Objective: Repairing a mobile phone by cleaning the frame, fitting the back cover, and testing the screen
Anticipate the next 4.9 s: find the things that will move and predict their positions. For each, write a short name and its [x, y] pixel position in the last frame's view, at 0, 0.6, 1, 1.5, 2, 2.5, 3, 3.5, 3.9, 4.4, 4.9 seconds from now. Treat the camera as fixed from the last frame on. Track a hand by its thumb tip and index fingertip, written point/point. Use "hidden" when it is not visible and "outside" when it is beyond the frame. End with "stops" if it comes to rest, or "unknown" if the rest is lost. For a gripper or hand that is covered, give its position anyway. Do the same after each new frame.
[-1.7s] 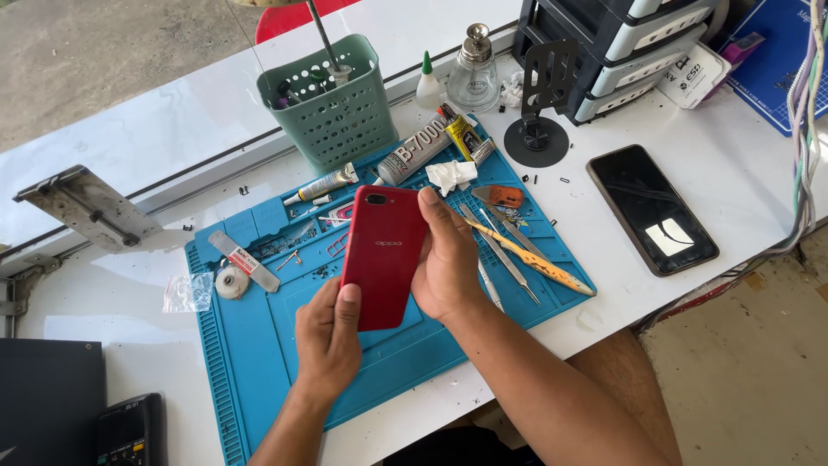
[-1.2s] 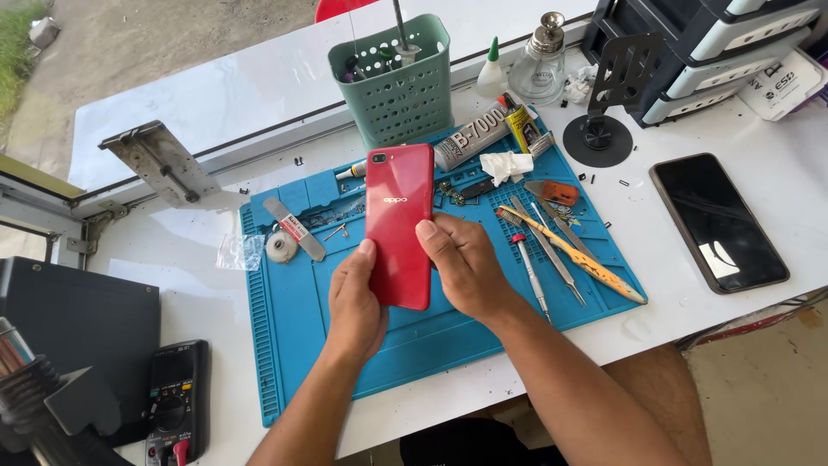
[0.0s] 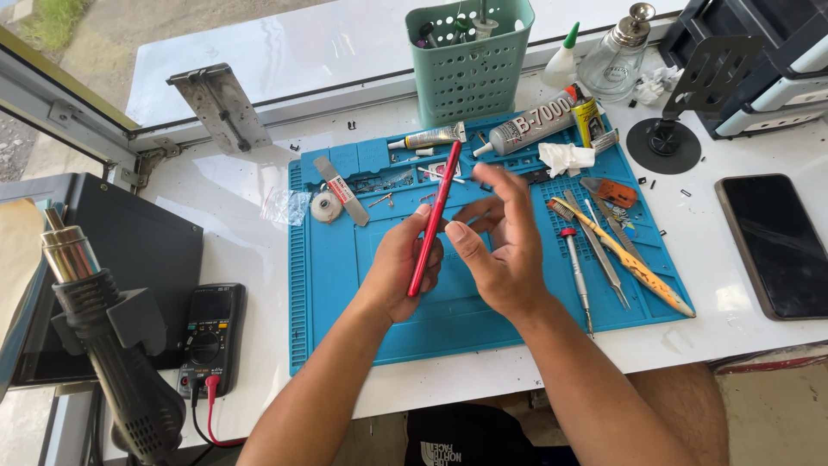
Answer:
red Oppo smartphone: [435, 220] [436, 250] [435, 247] [437, 248] [440, 247] [439, 240] [447, 239] [441, 234] [449, 235] [466, 244] [471, 241]
left hand: [424, 205]/[450, 224] [439, 232]/[444, 246] [440, 229]/[443, 239] [443, 224]/[447, 236] [444, 226]/[449, 237] [440, 223]/[447, 236] [444, 225]/[455, 236] [438, 222]/[447, 233] [443, 225]/[453, 229] [452, 240]/[455, 221] [459, 247]/[458, 205]
right hand: [454, 223]/[479, 169] [477, 208]/[458, 205] [481, 208]/[465, 201] [481, 207]/[467, 203] [487, 205]/[468, 202] [483, 206]/[474, 202] [489, 201]/[485, 206] [480, 207]/[472, 203] [484, 207]/[480, 212] [543, 187]/[538, 181] [544, 179]/[519, 177]

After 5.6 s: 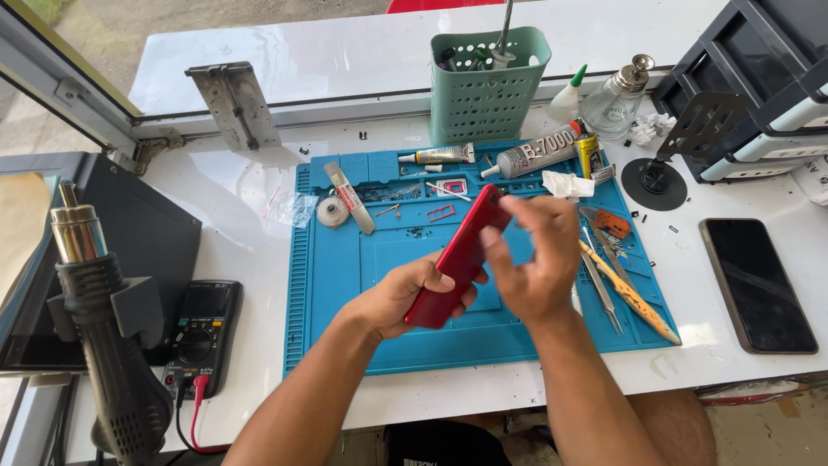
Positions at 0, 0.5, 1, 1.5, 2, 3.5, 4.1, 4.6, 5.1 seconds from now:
left hand: [443, 290]/[486, 265] [445, 296]/[467, 236] [448, 294]/[462, 240] [444, 298]/[457, 252] [454, 298]/[459, 239] [454, 305]/[448, 230] [449, 304]/[457, 232] [454, 303]/[446, 229] [458, 299]/[457, 233]
right hand: [488, 227]/[506, 197] [465, 252]/[452, 220] [464, 248]/[451, 223] [470, 241]/[451, 223] [468, 235]/[449, 227] [479, 238]/[463, 221] [472, 245]/[462, 225] [474, 237]/[471, 242] [508, 215]/[497, 221]

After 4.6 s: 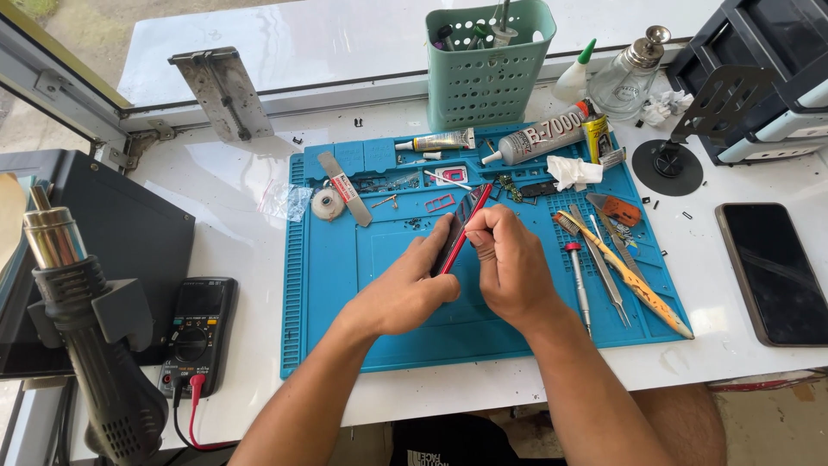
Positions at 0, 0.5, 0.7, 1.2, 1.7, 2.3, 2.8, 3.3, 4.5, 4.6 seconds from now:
red Oppo smartphone: [452, 249] [457, 250] [447, 244] [453, 248] [448, 246] [459, 247] [456, 248] [435, 242] [433, 229] [434, 227]
left hand: [452, 301]/[445, 221] [456, 297]/[456, 225] [454, 290]/[460, 218] [462, 299]/[459, 224] [458, 292]/[459, 221] [462, 298]/[453, 219] [464, 286]/[458, 219] [452, 236]/[445, 213] [459, 253]/[401, 184] [457, 254]/[402, 184]
right hand: [473, 231]/[470, 236] [509, 207]/[497, 213] [472, 229]/[472, 209] [475, 232]/[470, 242] [472, 228]/[467, 229] [483, 234]/[481, 244] [507, 221]/[512, 215] [491, 249]/[483, 256] [434, 259]/[430, 298] [435, 265]/[436, 296]

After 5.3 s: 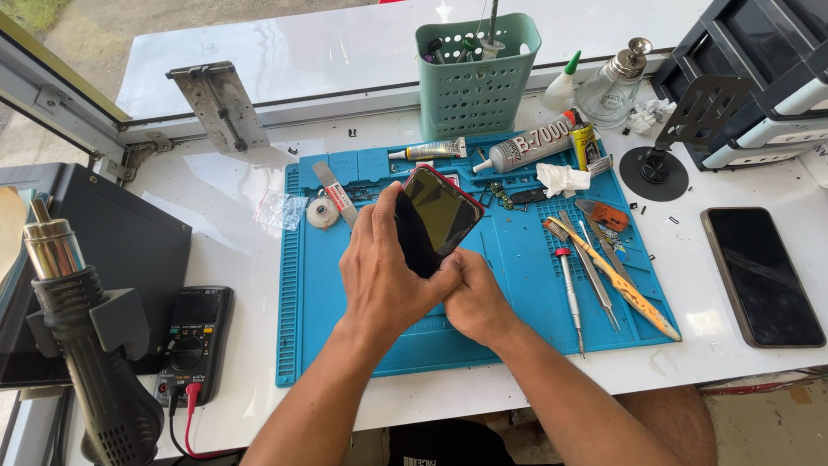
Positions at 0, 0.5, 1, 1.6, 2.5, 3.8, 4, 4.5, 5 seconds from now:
red Oppo smartphone: [427, 233] [426, 233] [425, 235] [424, 233] [418, 229] [443, 228] stops
left hand: [453, 259]/[393, 182] [454, 256]/[395, 178] [451, 259]/[397, 182] [453, 259]/[396, 181] [435, 236]/[388, 185] [441, 249]/[415, 185] [419, 239]/[418, 184] [423, 236]/[416, 184] [426, 241]/[414, 187]
right hand: [445, 258]/[429, 294] [444, 258]/[427, 287] [440, 263]/[426, 292] [438, 264]/[435, 291] [446, 252]/[424, 251] [477, 248]/[452, 246] stops

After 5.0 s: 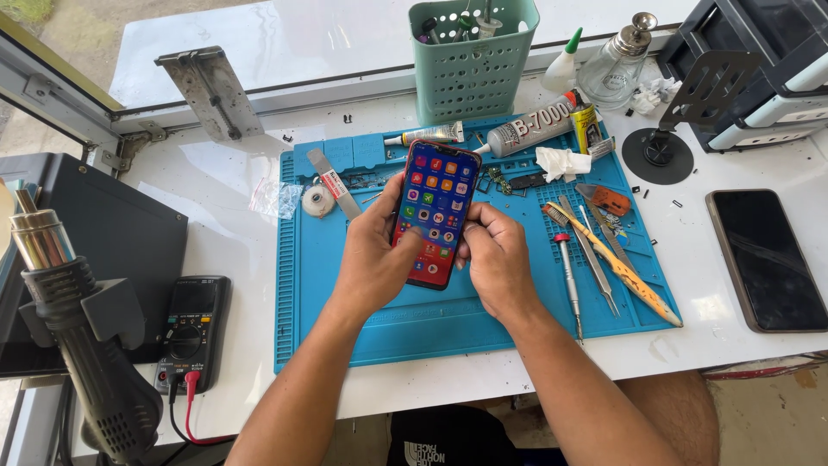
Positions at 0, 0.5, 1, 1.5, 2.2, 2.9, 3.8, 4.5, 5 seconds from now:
red Oppo smartphone: [435, 215] [434, 215] [434, 215] [431, 216] [416, 227] [413, 221] [393, 214] [426, 226] [433, 230]
left hand: [419, 227]/[406, 172] [418, 232]/[407, 173] [424, 235]/[405, 172] [414, 225]/[404, 172] [450, 232]/[394, 180] [444, 237]/[379, 174] [429, 234]/[367, 176] [458, 251]/[394, 185] [468, 251]/[406, 189]
right hand: [468, 235]/[445, 234] [469, 238]/[447, 238] [468, 238]/[446, 238] [465, 235]/[443, 239] [434, 234]/[422, 239] [443, 233]/[432, 249] [457, 246]/[469, 255] unknown

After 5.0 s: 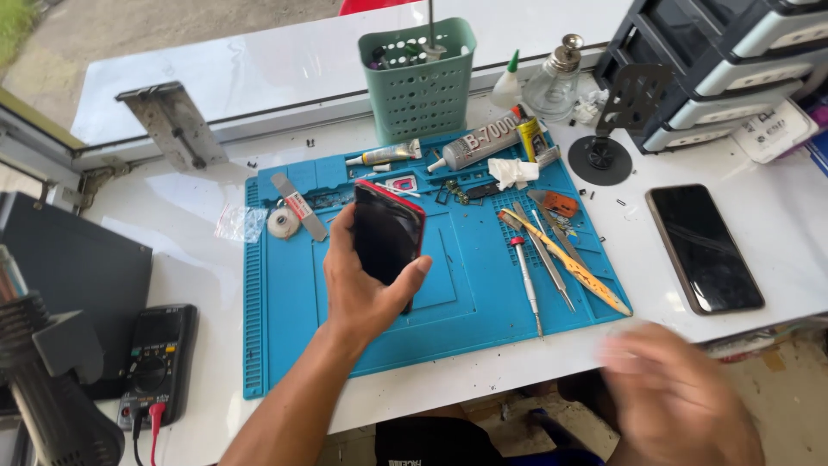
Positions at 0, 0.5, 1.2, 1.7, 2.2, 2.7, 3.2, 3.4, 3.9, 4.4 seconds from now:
red Oppo smartphone: [388, 242] [434, 243] [477, 268] [485, 269] [489, 269] [482, 272] [483, 272] [482, 271] [474, 276] [487, 292]
small red SIM tray: hidden hidden [397, 212] [407, 212] [432, 218] [433, 217] [431, 218] [430, 221] hidden hidden
left hand: [423, 259]/[361, 204] [395, 239]/[406, 207] [393, 220]/[385, 203] [409, 206]/[406, 200] [423, 202]/[410, 209] [423, 202]/[408, 214] [426, 206]/[409, 217] [429, 208]/[412, 220] [428, 225]/[413, 225] [417, 246]/[454, 199]
right hand: [633, 356]/[612, 353] [449, 286]/[447, 250] [513, 283]/[492, 259] [503, 277]/[495, 262] [494, 288]/[487, 258] [490, 295]/[476, 257] [490, 296]/[479, 259] [484, 295]/[479, 261] [468, 295]/[473, 262] [497, 311]/[471, 256]

